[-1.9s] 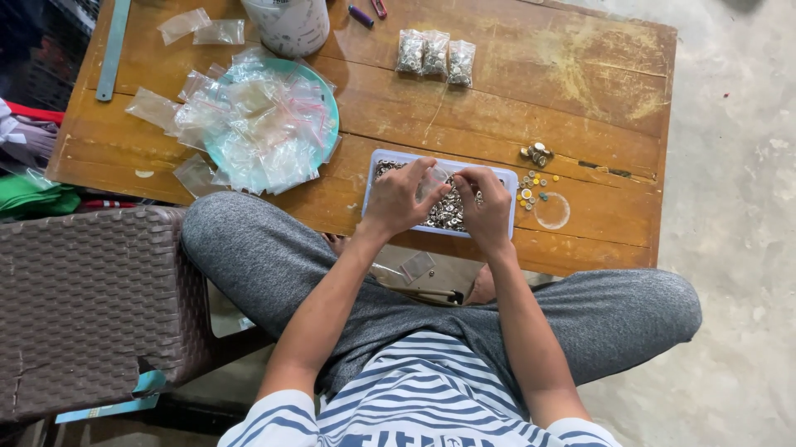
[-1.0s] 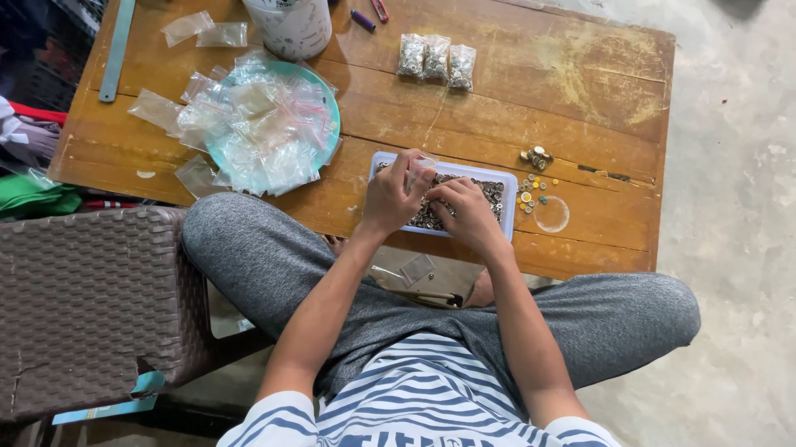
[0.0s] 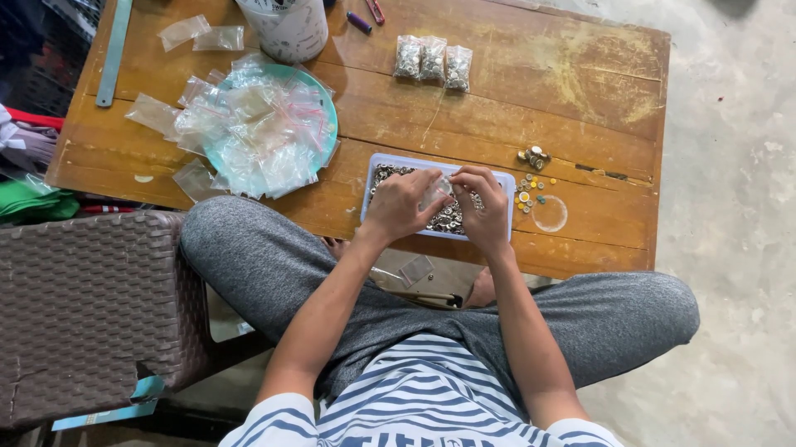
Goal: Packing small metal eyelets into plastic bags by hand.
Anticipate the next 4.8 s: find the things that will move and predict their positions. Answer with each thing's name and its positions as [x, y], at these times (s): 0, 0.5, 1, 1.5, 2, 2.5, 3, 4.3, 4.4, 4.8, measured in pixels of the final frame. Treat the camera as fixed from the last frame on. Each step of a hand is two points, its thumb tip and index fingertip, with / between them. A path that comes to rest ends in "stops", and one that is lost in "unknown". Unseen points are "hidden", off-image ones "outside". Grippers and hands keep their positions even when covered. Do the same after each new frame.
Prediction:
small clear zip bag: [434, 191] [427, 180] [427, 180] [427, 181] [430, 184] [441, 194] [455, 197] [450, 198] stops
left hand: [449, 200]/[442, 175] [441, 187]/[432, 165] [442, 187]/[432, 165] [443, 187]/[433, 166] [445, 191]/[436, 170] [459, 205]/[448, 175] [457, 213]/[462, 192] [449, 218]/[456, 194] [450, 221]/[454, 198] [447, 218]/[449, 188]
right hand: [453, 182]/[451, 179] [433, 204]/[434, 190] [442, 194]/[440, 186] [448, 187]/[444, 182] [466, 181]/[459, 170] [456, 189]/[458, 184] [465, 190]/[461, 185] stops

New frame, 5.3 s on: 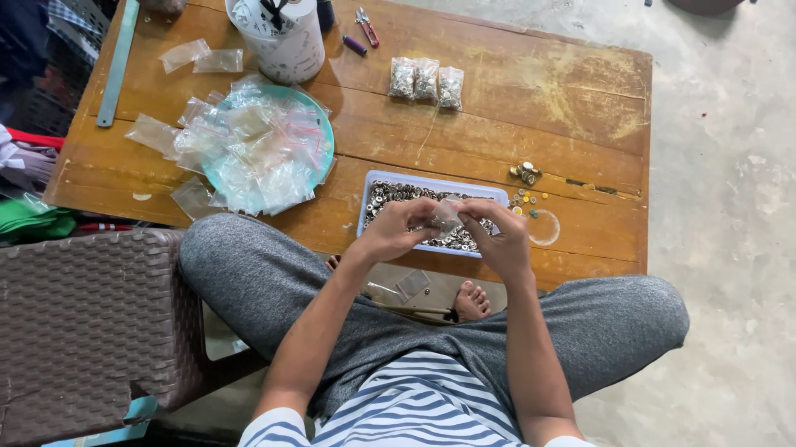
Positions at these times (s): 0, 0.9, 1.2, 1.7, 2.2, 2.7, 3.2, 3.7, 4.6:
small clear zip bag: [445, 216] [442, 216] [436, 218] [435, 215] [428, 210] [421, 203] [421, 202] [418, 198] [429, 212]
left hand: [443, 235]/[451, 214] [450, 243]/[448, 220] [449, 238]/[448, 221] [454, 240]/[454, 200] [454, 225]/[445, 196] [446, 213]/[437, 190] [445, 213]/[437, 185] [441, 207]/[432, 182] [451, 225]/[445, 191]
right hand: [459, 213]/[457, 209] [456, 215]/[457, 215] [453, 217]/[453, 217] [447, 218]/[447, 217] [440, 216]/[446, 199] [436, 225]/[435, 210] [434, 217]/[434, 211] [434, 218]/[436, 209] [448, 208]/[444, 196]

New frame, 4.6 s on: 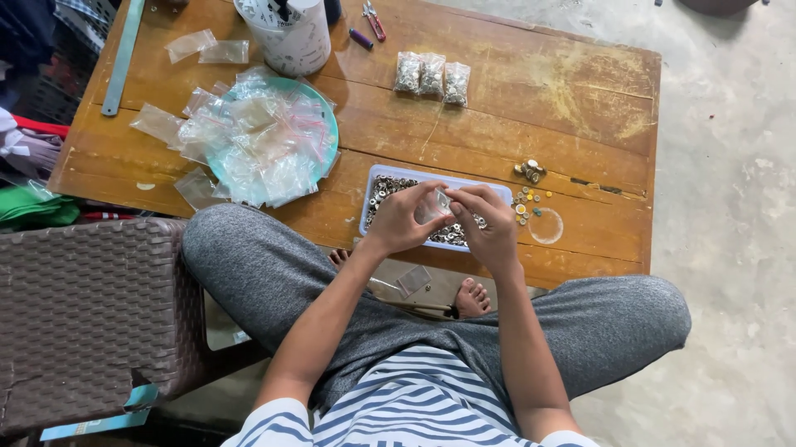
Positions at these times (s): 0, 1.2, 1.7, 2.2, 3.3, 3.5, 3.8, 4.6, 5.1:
right hand: [451, 202]/[447, 191] [440, 208]/[441, 199] [454, 196]/[452, 192] [455, 198]/[450, 188] [441, 215]/[440, 211] [439, 212]/[443, 211] [443, 207]/[447, 206] [450, 205]/[447, 198] [443, 212]/[439, 200]

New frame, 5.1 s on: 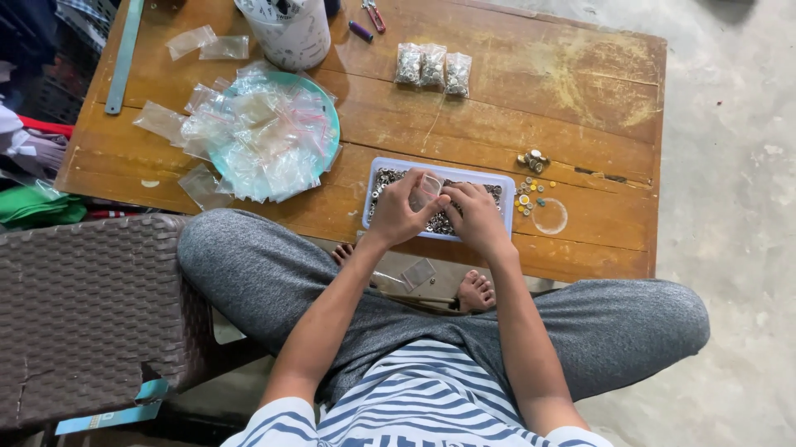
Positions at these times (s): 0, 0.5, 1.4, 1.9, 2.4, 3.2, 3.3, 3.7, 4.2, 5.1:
small clear zip bag: [425, 191] [425, 191] [427, 193] [441, 203] [424, 186] [428, 189] [428, 190] [437, 197] [421, 185] [428, 190]
left hand: [451, 200]/[438, 183] [449, 199]/[436, 185] [454, 200]/[441, 183] [461, 215]/[449, 189] [446, 186]/[438, 177] [455, 195]/[441, 182] [454, 196]/[440, 182] [463, 209]/[448, 188] [445, 182]/[431, 177] [452, 191]/[436, 185]
right hand: [445, 204]/[441, 192] [457, 197]/[454, 191] [446, 201]/[446, 200] [457, 188]/[465, 184] [447, 193]/[448, 183] [449, 197]/[447, 191] [453, 193]/[453, 188] [453, 189]/[454, 182] [434, 206]/[432, 188] [452, 187]/[452, 183]

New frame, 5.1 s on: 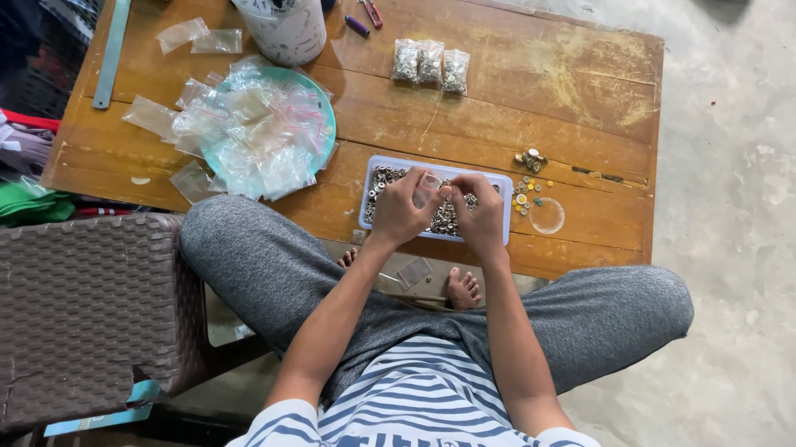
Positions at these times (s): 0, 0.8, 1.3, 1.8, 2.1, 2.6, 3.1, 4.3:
small clear zip bag: [427, 190] [437, 201] [438, 201] [425, 182] [429, 175] [442, 181] [436, 181] [431, 182]
left hand: [452, 191]/[435, 184] [462, 213]/[448, 194] [462, 214]/[449, 193] [455, 197]/[433, 165] [429, 198]/[430, 155] [451, 201]/[446, 173] [455, 201]/[444, 179] [455, 199]/[436, 184]
right hand: [451, 187]/[451, 183] [449, 194]/[456, 190] [462, 187]/[459, 181] [446, 208]/[445, 193] [447, 204]/[444, 193] [455, 200]/[452, 193] [453, 198]/[449, 189] [467, 180]/[463, 169]

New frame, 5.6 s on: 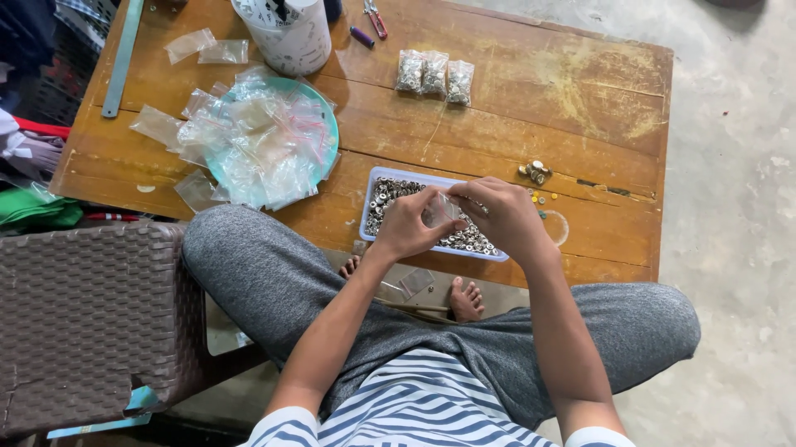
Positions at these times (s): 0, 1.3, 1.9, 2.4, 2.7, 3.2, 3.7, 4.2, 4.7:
small clear zip bag: [440, 209] [452, 201] [454, 198] [455, 195] [454, 196] [437, 205] [422, 192] [424, 192] [439, 202]
left hand: [467, 226]/[451, 201] [465, 225]/[453, 209] [462, 219]/[453, 216] [458, 217]/[458, 218] [457, 215]/[455, 213] [465, 218]/[457, 193] [446, 196]/[437, 183] [447, 197]/[439, 181] [457, 211]/[447, 189]
right hand: [461, 201]/[448, 195] [470, 198]/[463, 193] [476, 193]/[471, 190] [476, 193]/[472, 192] [478, 193]/[472, 190] [451, 209]/[452, 206] [440, 211]/[437, 189] [446, 220]/[444, 218] [462, 197]/[455, 186]

